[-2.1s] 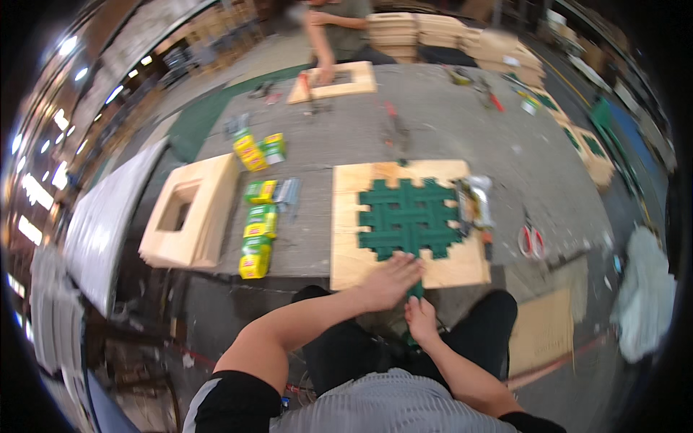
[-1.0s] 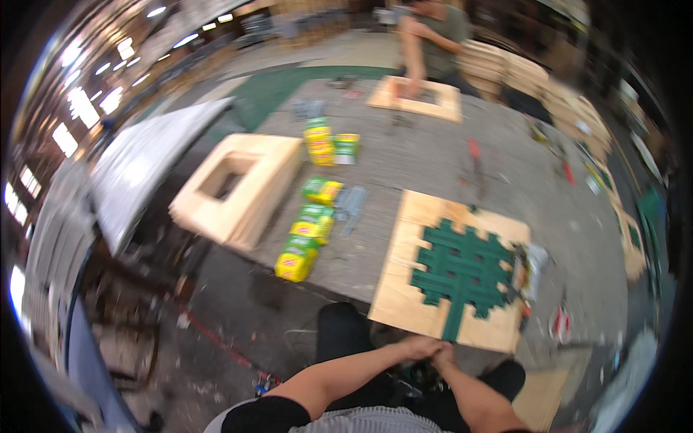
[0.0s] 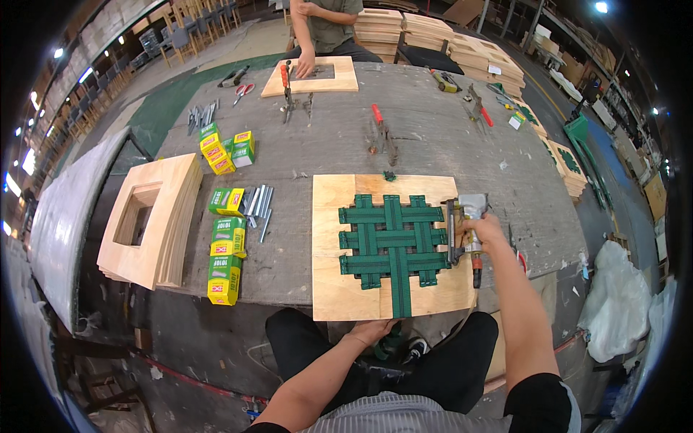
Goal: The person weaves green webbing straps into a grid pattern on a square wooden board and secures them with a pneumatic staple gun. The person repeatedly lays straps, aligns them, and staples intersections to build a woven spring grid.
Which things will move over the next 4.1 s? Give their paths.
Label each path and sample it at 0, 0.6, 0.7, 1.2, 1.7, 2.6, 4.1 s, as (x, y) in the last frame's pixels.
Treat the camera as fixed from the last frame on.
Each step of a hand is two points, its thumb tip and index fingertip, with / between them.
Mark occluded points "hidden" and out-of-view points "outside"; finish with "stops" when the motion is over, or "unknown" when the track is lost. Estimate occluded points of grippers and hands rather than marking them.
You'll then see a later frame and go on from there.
silver pneumatic staple gun: (468, 228) (409, 300) (404, 299) (397, 302) (392, 311) (434, 316) (423, 317)
long green webbing strap: (401, 314) (407, 315) (407, 315) (408, 316) (405, 306) (377, 306) (374, 306)
left hand: (402, 316)/(399, 299) (399, 316)/(400, 303) (398, 315)/(399, 303) (400, 312)/(398, 302) (402, 313)/(400, 302) (398, 246)/(401, 257) (393, 248)/(395, 261)
right hand: (462, 219)/(466, 217) (421, 303)/(423, 300) (415, 303)/(416, 299) (409, 307)/(412, 300) (397, 311)/(400, 308) (418, 300)/(421, 297) (409, 297)/(411, 294)

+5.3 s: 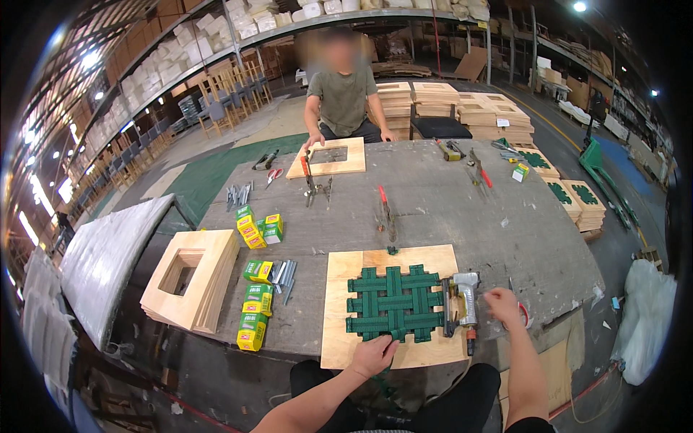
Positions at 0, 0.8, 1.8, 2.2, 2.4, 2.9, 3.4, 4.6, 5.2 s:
square wooden board with woven green webbing: (394, 304) (394, 304) (394, 304) (394, 304) (394, 304) (394, 304) (394, 304) (398, 305) (375, 305)
silver pneumatic staple gun: (461, 303) (461, 303) (461, 303) (461, 303) (461, 303) (461, 303) (467, 302) (516, 298) (516, 298)
red and white scissors: (521, 310) (532, 309) (425, 348) (414, 348) (420, 349) (507, 303) (509, 305) hidden hidden
long green webbing strap: (382, 378) (386, 382) (379, 363) (379, 363) (384, 364) (373, 386) (372, 392) (369, 389) (327, 374)
left hand: (399, 341)/(388, 346) (408, 338)/(398, 342) (390, 310)/(392, 318) (390, 312)/(392, 319) (389, 309)/(393, 318) (363, 373)/(372, 367) (370, 384)/(373, 382) (355, 366)/(361, 372) (307, 342)/(293, 326)
right hand: (484, 295)/(487, 296) (528, 310)/(542, 287) (429, 352)/(431, 337) (419, 353)/(420, 338) (421, 356)/(422, 340) (505, 302)/(514, 294) (463, 301)/(478, 294) (461, 351)/(472, 344) (407, 386)/(422, 361)

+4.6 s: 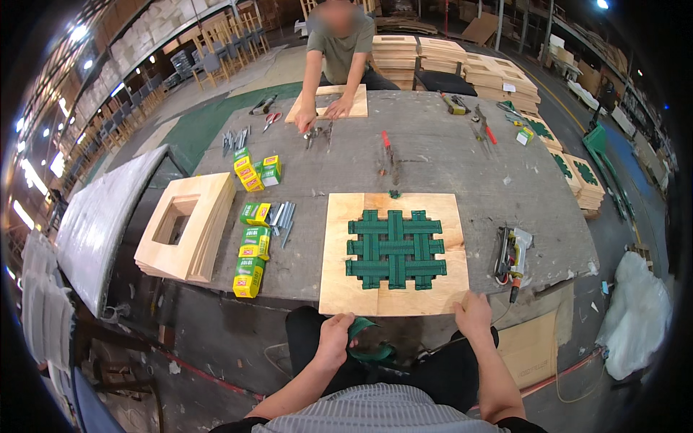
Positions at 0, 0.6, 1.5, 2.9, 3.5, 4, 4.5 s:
square wooden board with woven green webbing: (395, 251) (372, 250) stops
long green webbing strap: (366, 338) (324, 321) (378, 288) (411, 285) stops
left hand: (352, 313)/(358, 320) (303, 287)/(288, 270) (334, 237)/(328, 202) (369, 235)/(369, 235) stops
right hand: (457, 303)/(468, 297) (405, 336)/(419, 311) (409, 347)/(407, 348) (366, 261)/(372, 254) (374, 231)/(367, 240) (375, 230)/(369, 244) (375, 230)/(365, 239)

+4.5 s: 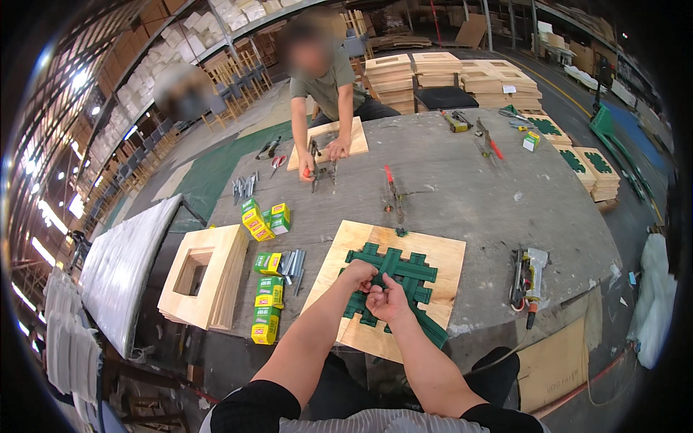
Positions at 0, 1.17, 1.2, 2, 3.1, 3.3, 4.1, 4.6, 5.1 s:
long green webbing strap: (428, 325) (409, 326) (412, 327) (399, 322) (399, 324) (403, 325) (409, 318) (408, 318) (405, 326)
left hand: (379, 271)/(378, 275) (363, 263)/(379, 236) (361, 262)/(376, 235) (358, 241)/(361, 245) (368, 264)/(366, 255) (371, 271)/(368, 261) (361, 264)/(359, 250) (363, 259)/(363, 250) (356, 253)/(358, 251)
right hand: (386, 271)/(376, 282) (430, 351)/(439, 352) (430, 352)/(440, 355) (426, 374)/(439, 373) (378, 266)/(376, 259) (383, 266)/(381, 262) (368, 246)/(371, 244) (386, 232)/(387, 229) (534, 270)/(545, 273)

